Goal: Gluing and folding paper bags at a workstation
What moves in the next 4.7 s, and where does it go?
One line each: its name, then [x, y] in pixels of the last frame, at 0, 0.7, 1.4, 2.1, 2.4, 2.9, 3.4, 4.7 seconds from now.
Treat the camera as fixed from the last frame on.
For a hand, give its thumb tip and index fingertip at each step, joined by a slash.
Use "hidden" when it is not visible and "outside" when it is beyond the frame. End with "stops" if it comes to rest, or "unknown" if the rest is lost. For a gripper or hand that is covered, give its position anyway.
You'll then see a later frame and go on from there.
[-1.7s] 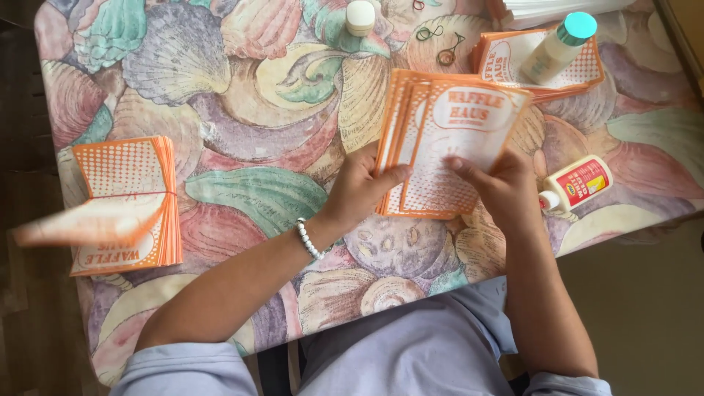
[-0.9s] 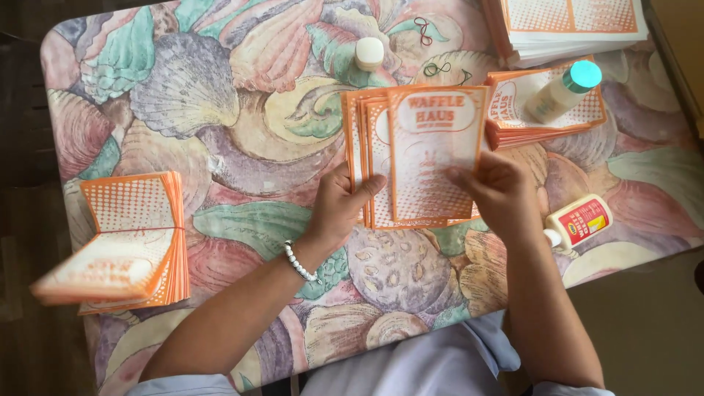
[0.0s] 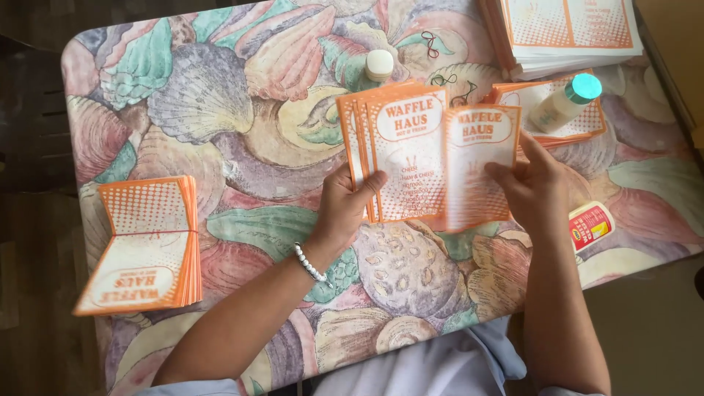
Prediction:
stack of orange Waffle Haus paper bags: [394, 154] [398, 156] [398, 152] [402, 153] [415, 161] [399, 154] [407, 153] [357, 151]
left hand: [386, 169]/[387, 172] [390, 181]/[390, 181] [387, 177]/[369, 194] [386, 178]/[381, 191] [394, 184]/[381, 195] [400, 178]/[402, 178] [389, 178]/[393, 173] [358, 163]/[359, 161]
right hand: [479, 168]/[501, 129] [495, 167]/[525, 134] [494, 169]/[518, 192] [508, 161]/[516, 164] [441, 181]/[467, 150] [475, 169]/[473, 180] [511, 155]/[541, 135] [481, 181]/[506, 146]

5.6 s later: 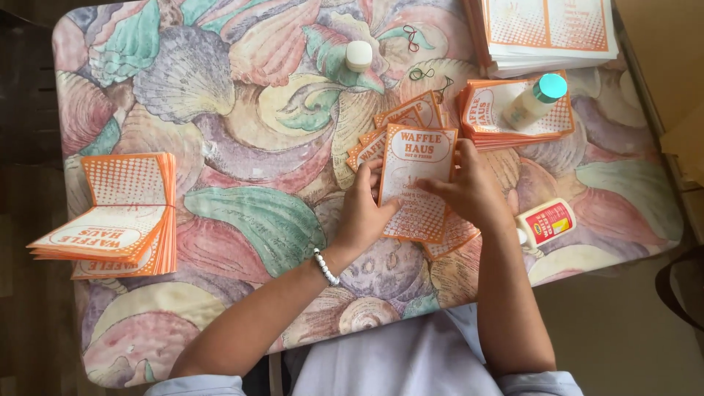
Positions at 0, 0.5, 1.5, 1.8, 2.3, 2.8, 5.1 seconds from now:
stack of orange Waffle Haus paper bags: [416, 181] [446, 132] [415, 154] [417, 141] [414, 142] [418, 151] [412, 149]
white glue bottle with red nozzle: [544, 223] [544, 223] [544, 223] [544, 223] [544, 223] [544, 223] [609, 277]
single Waffle Haus paper bag: hidden hidden hidden hidden hidden [425, 147] [434, 208]
left hand: [401, 201]/[385, 161] [395, 181]/[351, 111] [386, 178]/[387, 156] [393, 173]/[390, 165] [382, 160]/[355, 127] [405, 206]/[401, 180] [405, 270]/[444, 247]
right hand: [415, 190]/[441, 154] [427, 152]/[448, 125] [420, 178]/[433, 139] [416, 179]/[420, 138] [443, 172]/[441, 142] [452, 178]/[467, 143] [580, 252]/[632, 274]

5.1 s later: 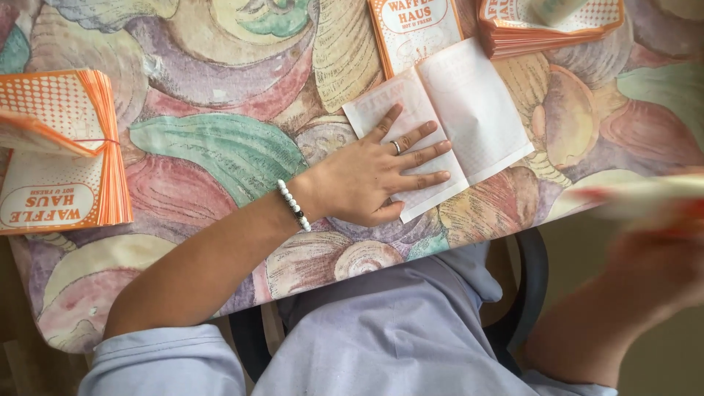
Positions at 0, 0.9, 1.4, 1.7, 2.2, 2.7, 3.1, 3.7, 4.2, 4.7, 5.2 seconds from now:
white glue bottle with red nozzle: [655, 198] [526, 202] [537, 195] [488, 223] [536, 205] [536, 201] [551, 191] [663, 196] [584, 208] [505, 226] [530, 221]
single Waffle Haus paper bag: [440, 129] [436, 123] [435, 123] [434, 123] [434, 124] [435, 124] [435, 123] [457, 137] [467, 130] stops
left hand: [406, 207]/[452, 177] [405, 212]/[453, 178] [405, 213]/[451, 178] [405, 211]/[449, 177] [404, 212]/[451, 175] [405, 212]/[450, 176] [402, 206]/[447, 176] [498, 193]/[511, 145] [453, 190]/[470, 149] [444, 208]/[467, 178] [432, 210]/[463, 175]
right hand: [616, 172]/[684, 193] [510, 191]/[568, 207] [524, 182]/[577, 207] [470, 217]/[535, 228] [524, 188]/[594, 186] [526, 186]/[578, 179] [542, 170]/[552, 185] [676, 179]/[666, 188] [561, 199]/[587, 191] [476, 215]/[534, 222] [510, 199]/[529, 210]

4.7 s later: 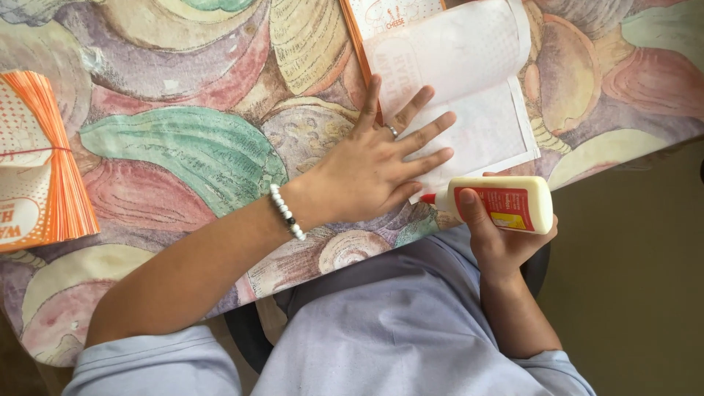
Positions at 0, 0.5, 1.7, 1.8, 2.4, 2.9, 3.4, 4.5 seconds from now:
white glue bottle with red nozzle: [497, 205] [526, 198] [543, 193] [540, 195] [612, 176] [632, 171] [654, 136] [634, 69]
single Waffle Haus paper bag: [453, 97] [450, 98] [448, 97] [447, 98] [448, 99] [444, 97] [442, 97] [466, 135]
left hand: [430, 189]/[454, 154] [418, 192]/[451, 151] [418, 191]/[451, 152] [417, 192]/[451, 152] [417, 194]/[450, 149] [418, 191]/[449, 152] [416, 190]/[446, 152] [371, 151]/[362, 162]
right hand: [467, 193]/[530, 197] [502, 174]/[524, 184] [522, 168]/[566, 159] [519, 170]/[600, 153] [593, 149]/[620, 164] [619, 149]/[650, 172] [648, 119]/[639, 137] [536, 136]/[521, 139]

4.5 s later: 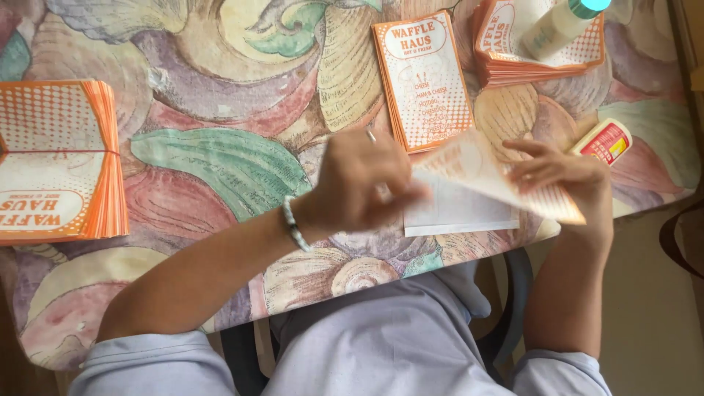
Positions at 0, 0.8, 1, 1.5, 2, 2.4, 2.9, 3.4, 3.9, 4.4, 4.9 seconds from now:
single Waffle Haus paper bag: [484, 187] [492, 182] [496, 178] [529, 210] [491, 180] [500, 159] [497, 209] [522, 186] [511, 189] [479, 178] [501, 165]
left hand: [421, 193]/[399, 200] [447, 178]/[451, 166] [446, 172]/[447, 159] [468, 188]/[470, 171] [477, 208]/[482, 193] [427, 143]/[427, 128] [463, 185]/[453, 172] [444, 149]/[441, 140] [436, 141]/[439, 129] [443, 145]/[445, 140] [422, 107]/[422, 113]
right hand: [535, 194]/[522, 195] [633, 184]/[548, 108] [520, 170]/[585, 111] [507, 202]/[596, 144] [480, 193]/[488, 191] [490, 233]/[556, 137] [507, 220]/[544, 144] [557, 196]/[648, 138] [559, 181]/[637, 139] [446, 178]/[474, 125] [567, 161]/[573, 166]

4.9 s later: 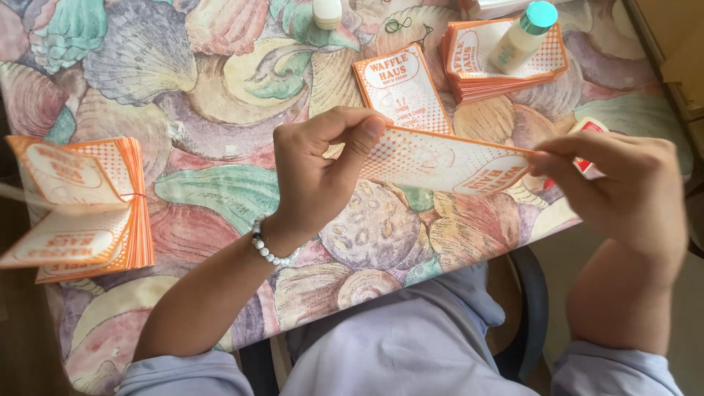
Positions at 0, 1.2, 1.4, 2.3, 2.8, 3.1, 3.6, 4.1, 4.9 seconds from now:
white glue bottle with red nozzle: [586, 134] [586, 134] [586, 134] [586, 134] [586, 134] [586, 134] [581, 139] [552, 172] [498, 233]
single Waffle Haus paper bag: [445, 161] [626, 65] [608, 86] stops
single Waffle Haus paper bag: hidden hidden hidden [417, 104] [439, 156] [429, 178] [447, 172] [444, 172] [442, 167]
left hand: [378, 122]/[385, 128] [407, 156]/[405, 133] [409, 172]/[404, 146] [395, 167]/[403, 130] [400, 156]/[406, 155] [384, 191]/[397, 190] [414, 222]/[436, 202] [408, 235]/[440, 206] [412, 236]/[443, 206]
right hand: [530, 156]/[537, 160] [646, 101]/[666, 51] [628, 92]/[668, 63] [458, 132]/[465, 107] [398, 227]/[409, 194] [450, 216]/[443, 184] [558, 144]/[590, 154] unknown

